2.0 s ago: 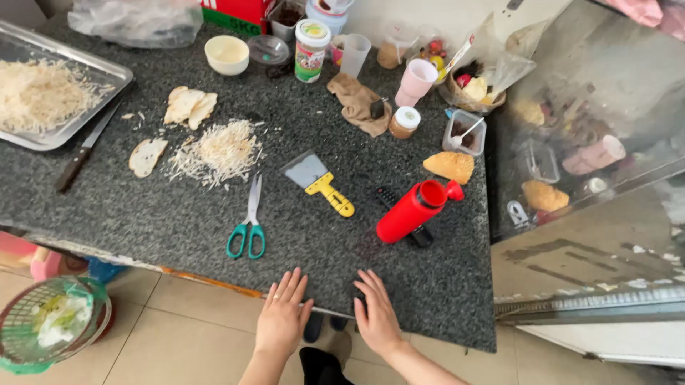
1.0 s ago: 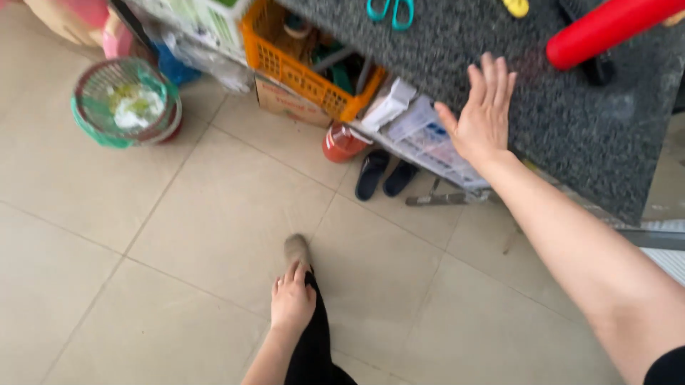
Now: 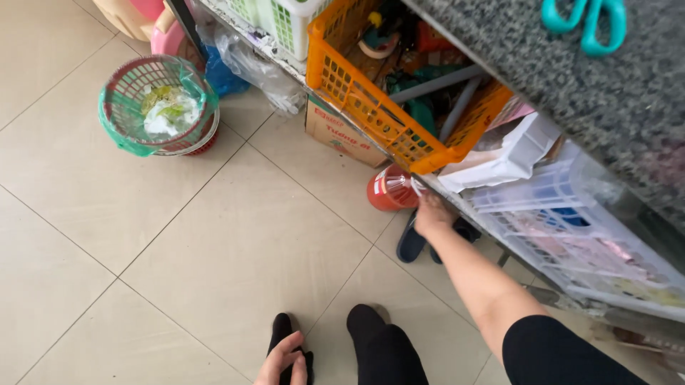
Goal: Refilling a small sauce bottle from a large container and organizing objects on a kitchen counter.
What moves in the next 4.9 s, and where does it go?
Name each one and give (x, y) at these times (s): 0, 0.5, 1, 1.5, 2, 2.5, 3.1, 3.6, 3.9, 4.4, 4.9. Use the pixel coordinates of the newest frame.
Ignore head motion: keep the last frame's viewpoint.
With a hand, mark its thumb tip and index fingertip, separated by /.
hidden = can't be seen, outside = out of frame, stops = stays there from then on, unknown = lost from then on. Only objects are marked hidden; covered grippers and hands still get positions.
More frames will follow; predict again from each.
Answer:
large plastic jug of orange-red sauce: (393, 189) (385, 286) hidden hidden hidden hidden hidden hidden hidden outside outside
right hand: (421, 208)/(423, 192) (387, 285)/(391, 283) outside unknown

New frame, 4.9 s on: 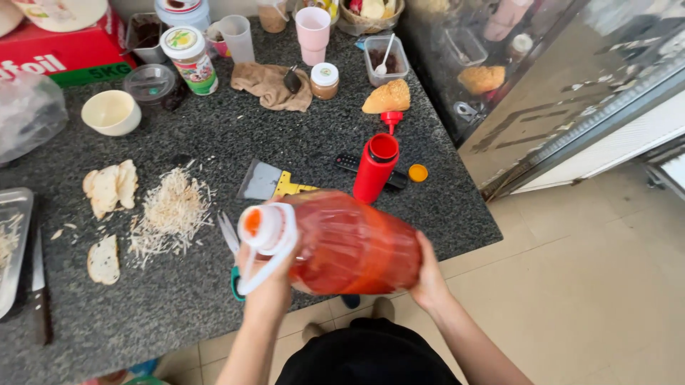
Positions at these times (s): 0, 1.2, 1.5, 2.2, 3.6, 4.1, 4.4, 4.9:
large plastic jug of orange-red sauce: (337, 244) (507, 150) (507, 149) (515, 145) (522, 139) stops
left hand: (295, 230)/(276, 199) (417, 138)/(414, 127) (409, 138)/(414, 127) (397, 141)/(422, 134) (391, 142)/(425, 132) stops
right hand: (423, 234)/(400, 233) (613, 122)/(598, 132) (614, 113)/(602, 122) (611, 111)/(612, 112) (629, 94)/(627, 93) (632, 95)/(632, 95) (636, 95)/(634, 95) (641, 92)/(641, 92)

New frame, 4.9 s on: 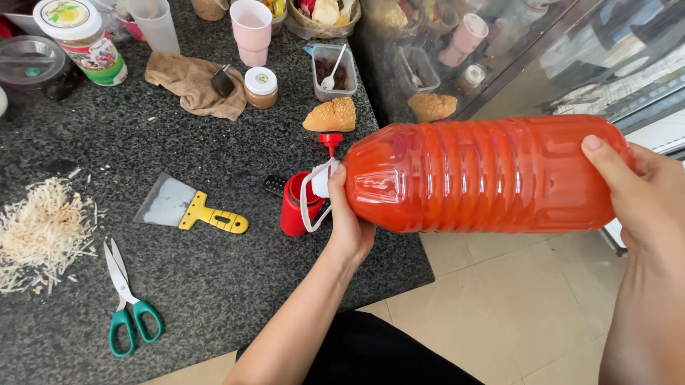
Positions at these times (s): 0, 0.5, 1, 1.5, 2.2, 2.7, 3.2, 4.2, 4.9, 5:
right hand: (592, 143)/(592, 141) (598, 140)/(596, 139) (599, 139)/(597, 138) (604, 140)/(596, 135) (586, 148)/(597, 135) (591, 145)/(600, 136) (592, 146)/(603, 136) (597, 141)/(608, 127) (590, 150)/(595, 144) (578, 160)/(579, 158)

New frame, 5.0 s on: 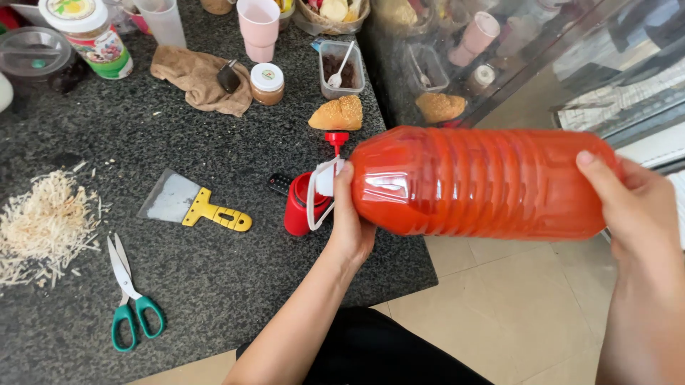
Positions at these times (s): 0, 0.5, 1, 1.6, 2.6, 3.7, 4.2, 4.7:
large plastic jug of orange-red sauce: (476, 183) (434, 211) (428, 218) (424, 229) (418, 236) (281, 267) (235, 282) (227, 296)
yellow jug cap: hidden hidden hidden hidden hidden (388, 183) (388, 183) (404, 168)
left hand: (344, 166)/(376, 157) (364, 167)/(363, 160) (372, 167)/(358, 164) (364, 167)/(334, 186) (378, 163)/(338, 196) (274, 250)/(238, 231) (241, 277)/(203, 235) (236, 294)/(201, 251)
right hand: (585, 158)/(586, 156) (518, 202)/(512, 209) (495, 206)/(484, 211) (487, 215)/(469, 216) (469, 235)/(452, 234) (339, 239)/(319, 235) (390, 207)/(393, 193) (391, 174)/(406, 156)

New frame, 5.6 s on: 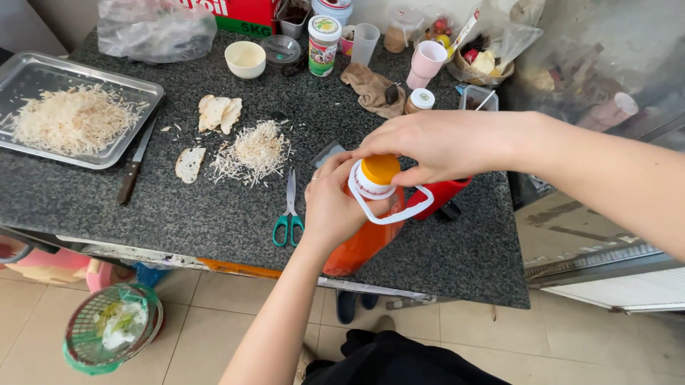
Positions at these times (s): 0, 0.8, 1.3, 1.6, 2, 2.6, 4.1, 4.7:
large plastic jug of orange-red sauce: (362, 225) (370, 237) (398, 232) (399, 225) (383, 218) (391, 371) (347, 276) (347, 276)
yellow jug cap: (380, 168) (396, 169) (383, 157) (376, 142) (371, 132) (396, 308) hidden hidden
left hand: (390, 202)/(368, 161) (408, 200)/(382, 169) (395, 171)/(364, 155) (359, 160)/(331, 138) (342, 255)/(319, 244) outside outside/(343, 382) (429, 251)/(460, 245)
right hand: (398, 183)/(353, 153) (399, 186)/(374, 158) (370, 169)/(361, 140) (373, 187)/(376, 163) (381, 173)/(387, 159) (358, 269)/(377, 258) (327, 339)/(322, 342) (439, 256)/(424, 252)

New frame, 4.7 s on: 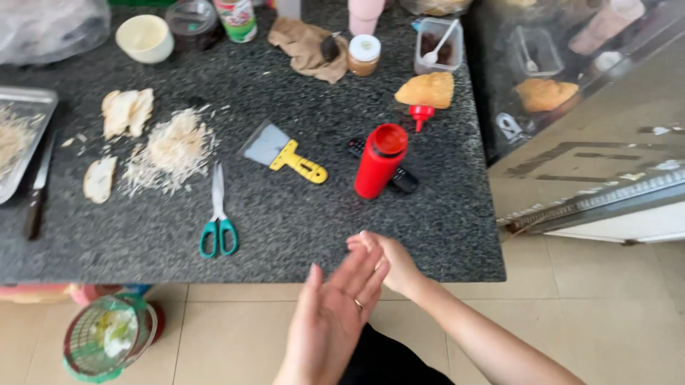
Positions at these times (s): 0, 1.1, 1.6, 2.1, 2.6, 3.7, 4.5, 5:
red squeeze bottle: (380, 161) (394, 147) (312, 231) (226, 371) outside outside outside outside
red nozzle cap: (421, 114) (437, 99) (361, 165) outside outside outside outside hidden
left hand: (321, 268)/(369, 250) (419, 154)/(390, 130) (339, 237)/(304, 211) (264, 364)/(212, 337) outside outside outside outside
right hand: (362, 255)/(350, 247) (420, 103)/(443, 108) (365, 193)/(357, 156) (252, 346)/(187, 372) outside outside outside outside

